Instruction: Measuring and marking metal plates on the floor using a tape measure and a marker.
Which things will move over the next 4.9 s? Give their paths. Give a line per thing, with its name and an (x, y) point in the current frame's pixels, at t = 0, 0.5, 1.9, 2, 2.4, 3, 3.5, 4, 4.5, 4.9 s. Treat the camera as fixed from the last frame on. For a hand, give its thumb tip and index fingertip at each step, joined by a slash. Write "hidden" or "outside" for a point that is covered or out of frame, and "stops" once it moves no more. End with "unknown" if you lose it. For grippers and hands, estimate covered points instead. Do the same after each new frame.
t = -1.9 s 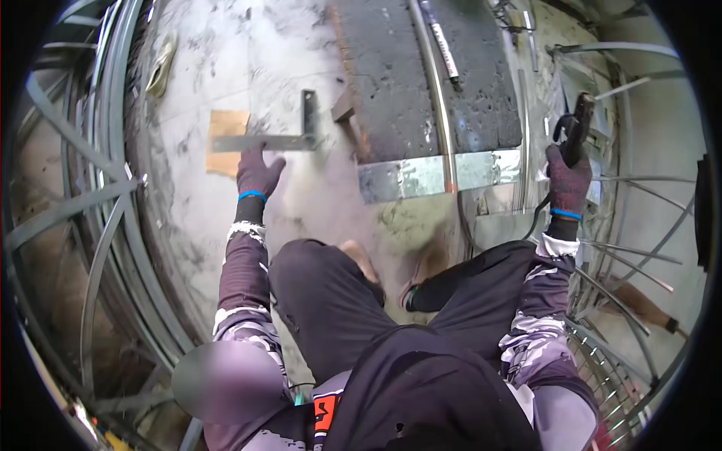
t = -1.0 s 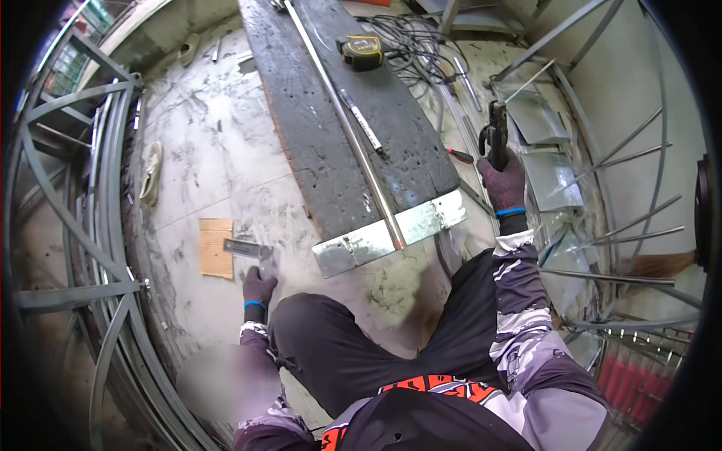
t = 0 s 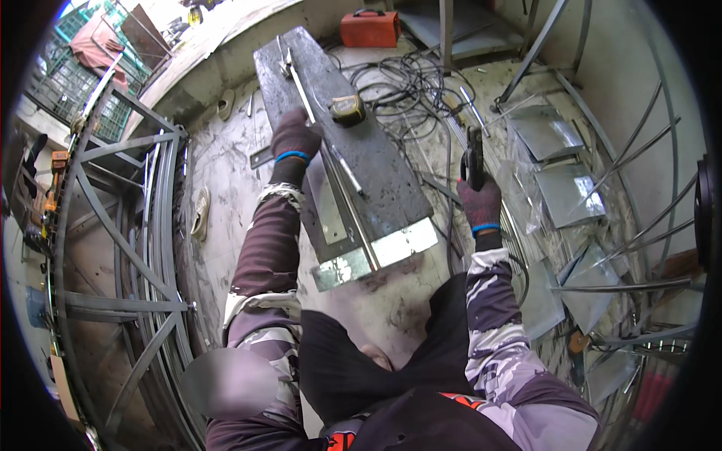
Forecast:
black welding electrode holder: (474, 160) (470, 191) (479, 236) stops
black and yellow tape measure: (346, 109) (350, 107) (351, 340) (352, 335) (383, 371) (392, 343) (386, 341) (402, 361) (432, 313) (477, 222)
left hand: (318, 125)/(307, 114) (365, 122)/(343, 89) (353, 356)/(341, 303) (351, 345)/(332, 300) (364, 359)/(366, 342) (371, 356)/(372, 336) (379, 357)/(373, 329) (387, 359)/(378, 341) (348, 330)/(340, 313) (307, 280)/(298, 268)
right hand: (462, 182)/(470, 179) (474, 211)/(481, 202) (422, 332)/(428, 292) (382, 367)/(385, 322) (384, 382)/(369, 352) (383, 369)/(387, 330) (385, 364)/(396, 311) (405, 381)/(390, 340) (447, 321)/(423, 287) (495, 227)/(471, 194)

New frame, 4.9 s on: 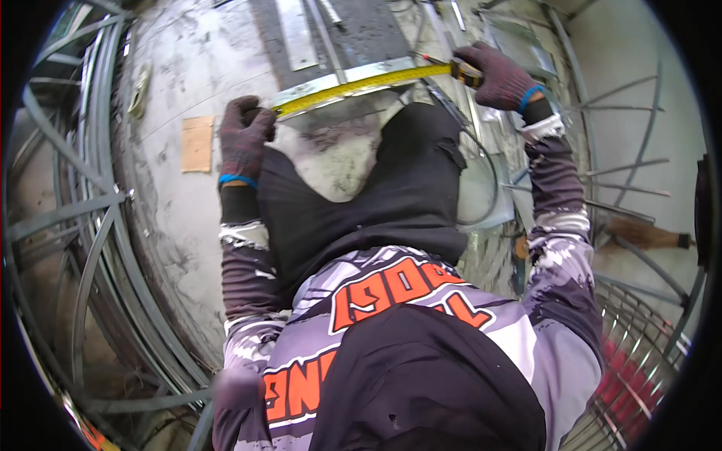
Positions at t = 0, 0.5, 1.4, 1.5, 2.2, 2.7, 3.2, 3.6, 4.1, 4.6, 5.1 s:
black and yellow tape measure: (466, 72) (463, 77) (460, 78) (460, 77) (461, 78) (462, 78) (467, 79) (467, 78) (466, 76) (466, 80) (412, 170)
left hand: (269, 112)/(258, 101) (265, 111)/(253, 100) (261, 111)/(247, 100) (261, 110)/(247, 99) (262, 109)/(248, 98) (263, 108)/(250, 98) (265, 108)/(252, 97) (266, 109)/(254, 99) (269, 109)/(255, 99) (272, 112)/(259, 99) (364, 174)/(353, 149)
right hand: (479, 87)/(459, 52) (468, 92)/(455, 54) (461, 93)/(451, 54) (463, 93)/(450, 53) (465, 94)/(452, 54) (467, 95)/(453, 54) (470, 93)/(458, 57) (474, 92)/(458, 53) (475, 91)/(457, 53) (477, 92)/(458, 62) (426, 181)/(398, 137)

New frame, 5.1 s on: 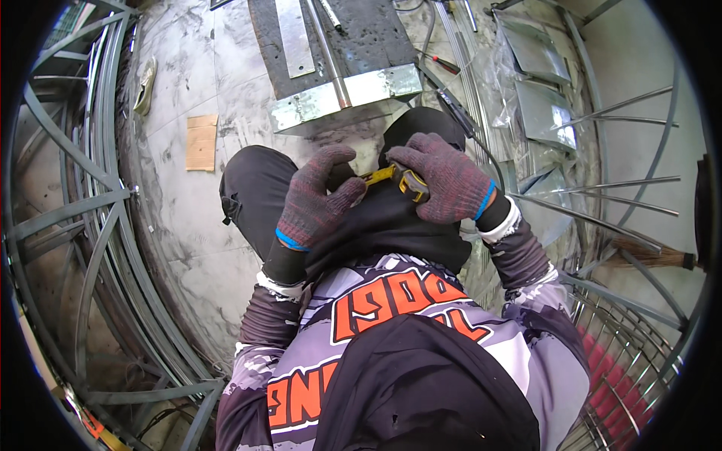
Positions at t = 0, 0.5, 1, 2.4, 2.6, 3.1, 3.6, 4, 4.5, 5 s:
black and yellow tape measure: (412, 184) (429, 112) (426, 113) (384, 20) (373, 26) (384, 25) stops
left hand: (361, 187)/(352, 160) (340, 117)/(330, 79) (340, 113)/(333, 77) (318, 132)/(301, 90) (312, 130)/(295, 94) (297, 130)/(283, 91) (297, 128)/(301, 84) (296, 135)/(298, 92) (295, 136)/(298, 91) outside
right hand: (426, 195)/(398, 149) (419, 136)/(424, 83) (417, 140)/(422, 84) (381, 42)/outside (370, 47)/(373, 1) (431, 63)/(441, 47) (434, 158)/(435, 150) (419, 156)/(424, 147) (464, 101)/(466, 95) (468, 109)/(478, 97)

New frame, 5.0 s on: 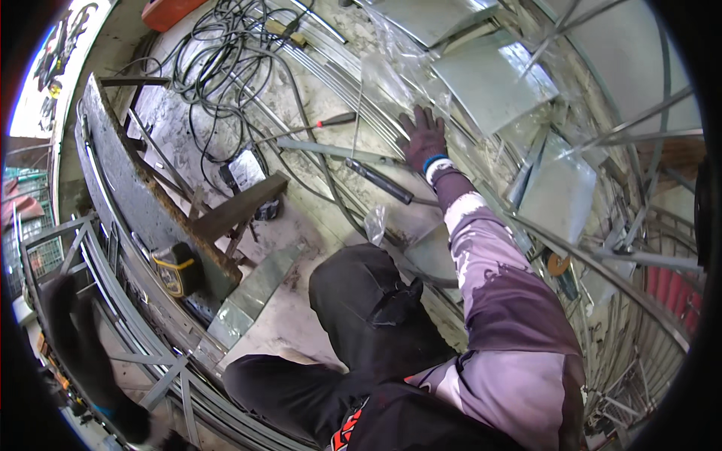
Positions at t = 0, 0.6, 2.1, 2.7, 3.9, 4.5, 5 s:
short steel tube: hidden hidden (457, 98) outside (140, 405) (140, 415) (143, 377)
left hand: (91, 296)/(74, 268) (332, 138)/(337, 90) (231, 349)/(195, 326) (228, 343)/(204, 325) (192, 326)/(203, 315) stops
right hand: (405, 140)/(408, 115) (396, 137)/(397, 114) (474, 129)/(480, 123) outside (125, 416)/(125, 409) (131, 423)/(131, 417) (113, 386)/(115, 364)

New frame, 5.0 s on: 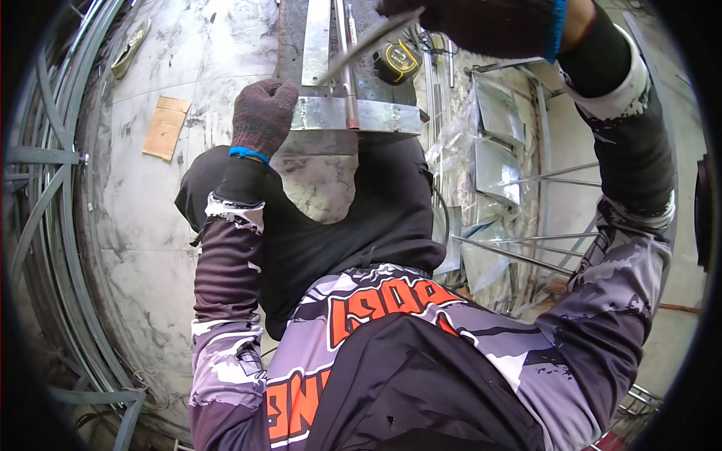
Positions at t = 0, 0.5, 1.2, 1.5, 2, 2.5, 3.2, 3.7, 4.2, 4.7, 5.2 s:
short steel tube: (378, 37) (374, 49) (303, 13) (324, 20) (489, 24) (435, 84) (428, 60) outside outside outside outside
left hand: (292, 87)/(288, 95) (286, 87)/(283, 92) (283, 86)/(279, 92) (284, 83)/(281, 88) (273, 87)/(276, 94) (292, 100)/(289, 108) (285, 92)/(284, 102) (285, 93)/(286, 102) (296, 97)/(295, 106) (287, 96)/(286, 105) (285, 95)/(285, 103)
right hand: (442, 11)/(412, 8) (433, 23)/(417, 18) (414, 1)/outside (439, 15)/outside (473, 46)/(476, 34) (406, 134)/(412, 121) (406, 122)/(407, 104) (439, 13)/(436, 3) outside outside outside

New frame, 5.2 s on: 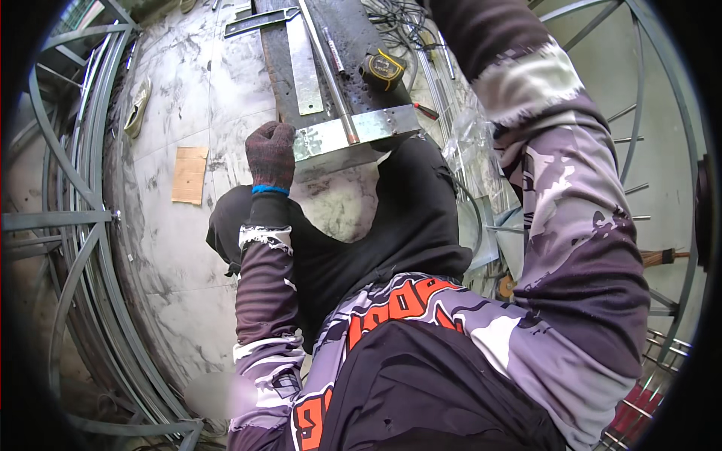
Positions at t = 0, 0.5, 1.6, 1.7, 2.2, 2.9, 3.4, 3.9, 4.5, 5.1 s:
short steel tube: outside (491, 25) hidden hidden hidden hidden hidden hidden hidden hidden
white marker pen with red label: (335, 52) (335, 52) (335, 52) (335, 52) (337, 57) (359, 49) (492, 175) (421, 154) (395, 154) (397, 153)
left hand: (291, 124)/(293, 130) (279, 126)/(268, 122) (279, 132)/(263, 122) (278, 128)/(262, 119) (272, 116)/(254, 109) (303, 134)/(289, 113) (377, 222)/(366, 219) (296, 77)/(305, 87) (306, 93)/(306, 104) (306, 99)/(303, 106)
right hand: outside (491, 25)/(480, 20) (342, 24)/(338, 9) (340, 47)/(326, 19) (345, 72)/(305, 30) (355, 82)/(348, 71) (487, 171)/(477, 181) (387, 155)/(392, 146) (368, 160)/(376, 146) (363, 163)/(372, 145)

